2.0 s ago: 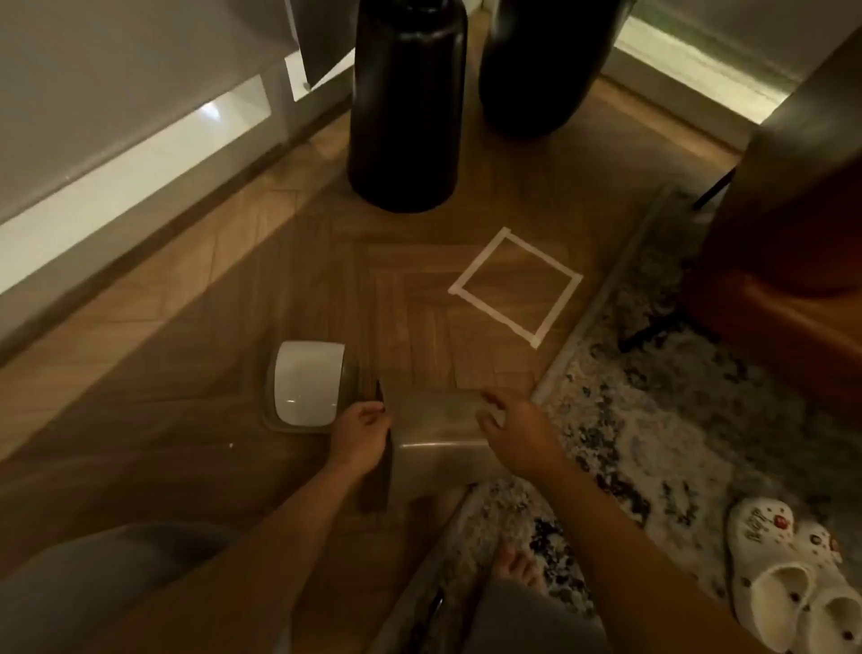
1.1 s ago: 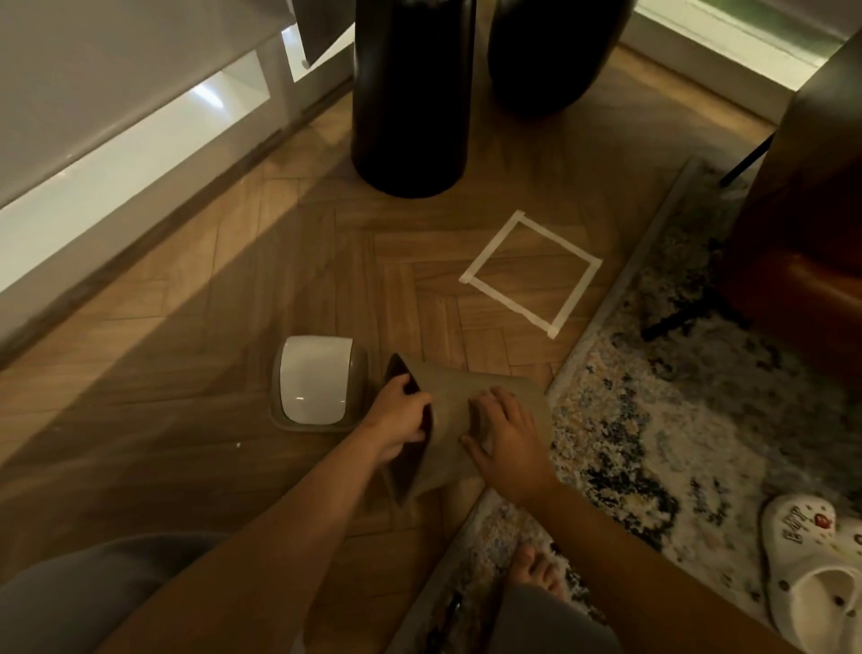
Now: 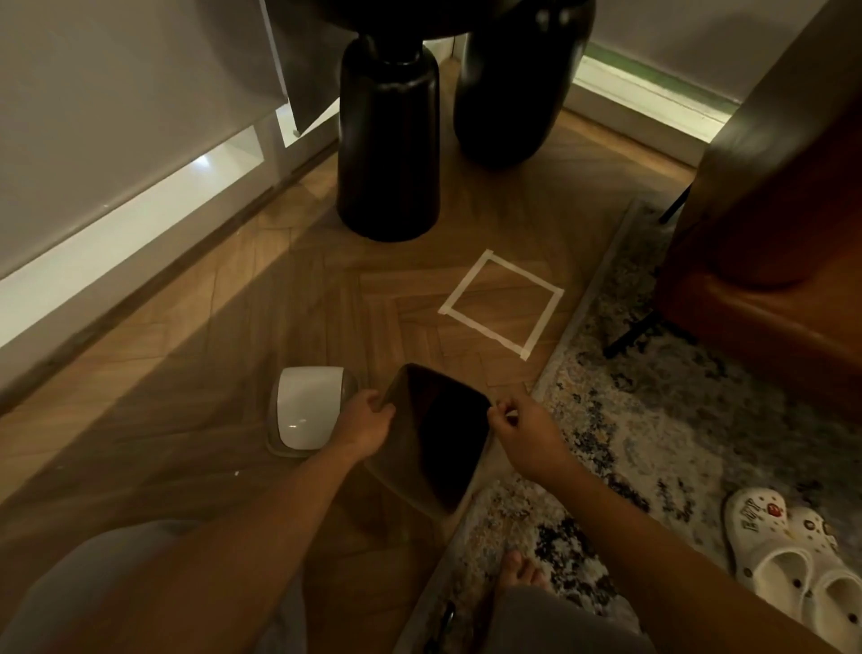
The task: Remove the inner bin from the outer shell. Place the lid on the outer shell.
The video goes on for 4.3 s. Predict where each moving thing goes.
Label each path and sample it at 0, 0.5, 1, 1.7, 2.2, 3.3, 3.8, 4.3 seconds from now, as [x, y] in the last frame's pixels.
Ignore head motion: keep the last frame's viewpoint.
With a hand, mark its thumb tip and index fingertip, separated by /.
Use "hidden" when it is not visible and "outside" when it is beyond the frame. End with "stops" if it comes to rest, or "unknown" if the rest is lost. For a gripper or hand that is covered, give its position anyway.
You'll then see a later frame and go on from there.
beige plastic trash can body: [434, 437] [437, 444] [443, 375] [438, 387] [430, 390] [453, 394] stops
left hand: [392, 404]/[380, 392] [374, 420]/[378, 414] [389, 350]/[386, 345] [382, 362]/[387, 350] [352, 373]/[356, 359] [240, 365]/[241, 358] [271, 386]/[265, 380] [273, 386]/[281, 392]
right hand: [491, 409]/[496, 422] [503, 411]/[497, 420] [483, 403]/[484, 377] [470, 413]/[472, 391] [462, 392]/[480, 362] [297, 365]/[318, 341] [321, 390]/[339, 371] [331, 388]/[349, 377]

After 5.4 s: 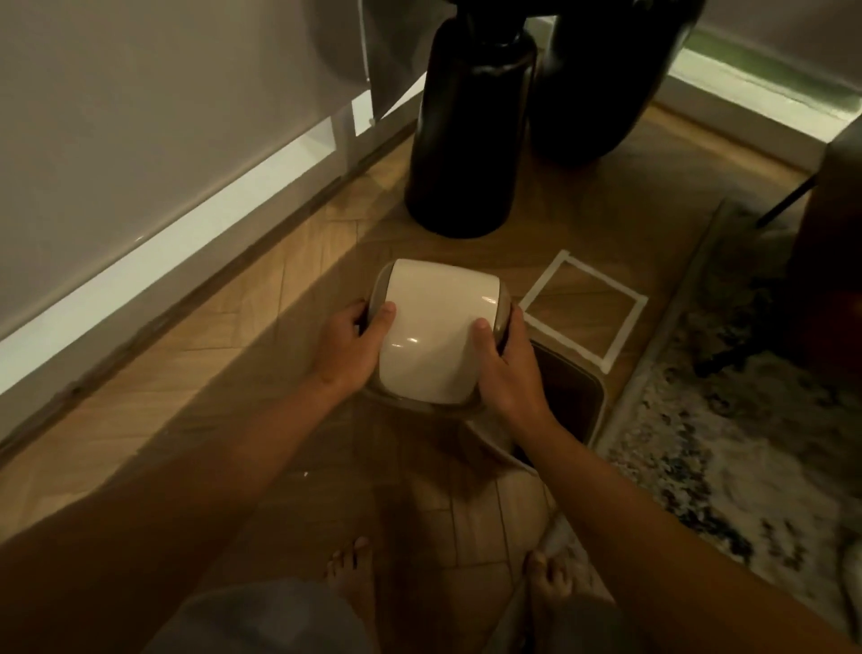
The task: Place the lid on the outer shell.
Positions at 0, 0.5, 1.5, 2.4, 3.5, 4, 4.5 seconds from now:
beige plastic trash can body: [555, 405] [555, 405] [555, 405] [508, 466] [508, 465] [510, 465] [524, 465]
swing lid with white flap: [436, 332] [551, 374] [551, 389] [537, 395] [536, 396] [534, 396] [547, 396]
left hand: [390, 301]/[393, 303] [515, 336]/[508, 340] [519, 350]/[509, 358] [464, 392]/[469, 390] [504, 336]/[500, 335] [496, 339]/[497, 342] [512, 358]/[501, 347]
right hand: [482, 317]/[504, 293] [608, 368]/[615, 350] [604, 397]/[618, 379] [587, 459]/[572, 459] [611, 383]/[599, 385] [610, 375]/[591, 389] [620, 398]/[637, 379]

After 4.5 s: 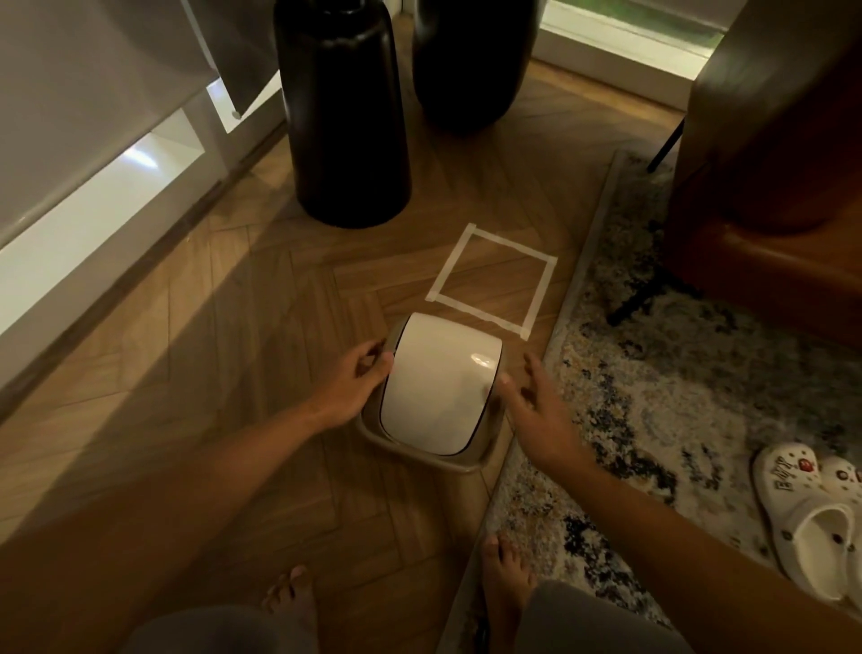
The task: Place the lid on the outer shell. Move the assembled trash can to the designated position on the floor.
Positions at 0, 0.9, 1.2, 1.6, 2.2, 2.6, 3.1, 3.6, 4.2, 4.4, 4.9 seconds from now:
beige plastic trash can body: [424, 461] [423, 454] [421, 447] [427, 422] [458, 373] [481, 342] [499, 305] [507, 275] [522, 243] stops
swing lid with white flap: [439, 384] [438, 386] [442, 379] [447, 357] [477, 309] [501, 277] [519, 238] [534, 206] [543, 176] [544, 176] [547, 165]
left hand: [390, 353]/[388, 341] [408, 461]/[374, 349] [408, 442]/[383, 347] [412, 416]/[393, 330] [446, 362]/[430, 279] [469, 327]/[451, 258] [485, 282]/[473, 219] [499, 245]/[490, 192] [508, 214]/[496, 166] [510, 213]/[501, 163] [510, 205]/[506, 157]
right hand: [504, 374]/[526, 348] [420, 464]/[503, 387] [431, 456]/[507, 386] [435, 429]/[512, 362] [472, 372]/[539, 315] [498, 335]/[562, 280] [513, 293]/[575, 243] [525, 258]/[586, 212] [534, 224]/[592, 181] [533, 222]/[591, 181] [538, 214]/[595, 174]

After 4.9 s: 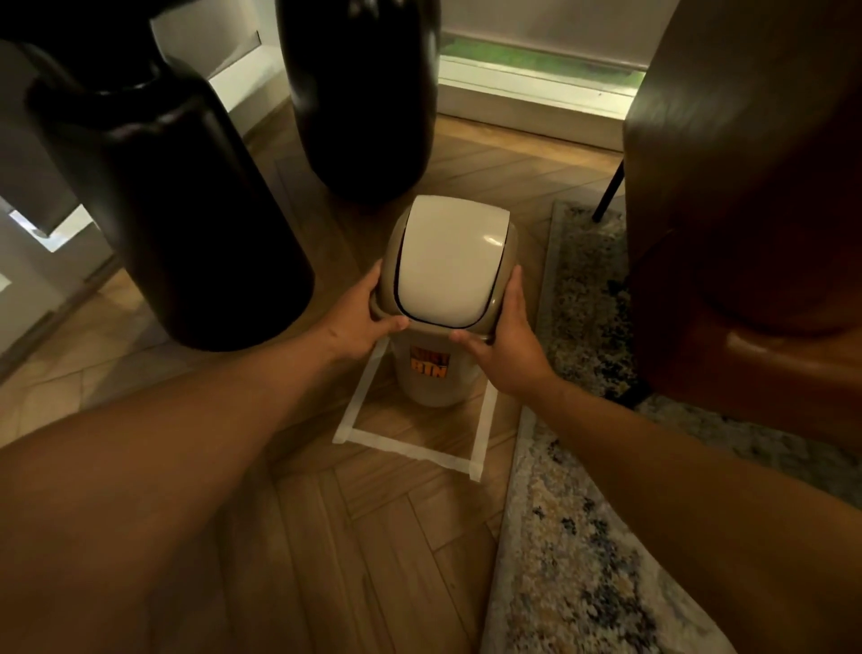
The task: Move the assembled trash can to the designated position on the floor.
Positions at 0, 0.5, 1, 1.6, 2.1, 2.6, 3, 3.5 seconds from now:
beige plastic trash can body: [435, 365] [434, 372] [413, 375] [409, 376] [415, 380] [419, 394] stops
swing lid with white flap: [451, 262] [452, 275] [426, 277] [421, 277] [430, 280] [438, 294] stops
left hand: [408, 322]/[394, 256] [388, 308]/[369, 269] [343, 312]/[341, 288] [343, 292]/[331, 272] [375, 324]/[353, 284] [380, 342]/[362, 300] [403, 360]/[366, 269] [405, 362]/[369, 274]
right hand: [449, 333]/[520, 264] [506, 298]/[528, 283] [486, 327]/[480, 325] [483, 315]/[507, 301] [467, 341]/[495, 306] [475, 361]/[507, 322] [435, 386]/[485, 288] [450, 384]/[499, 294]

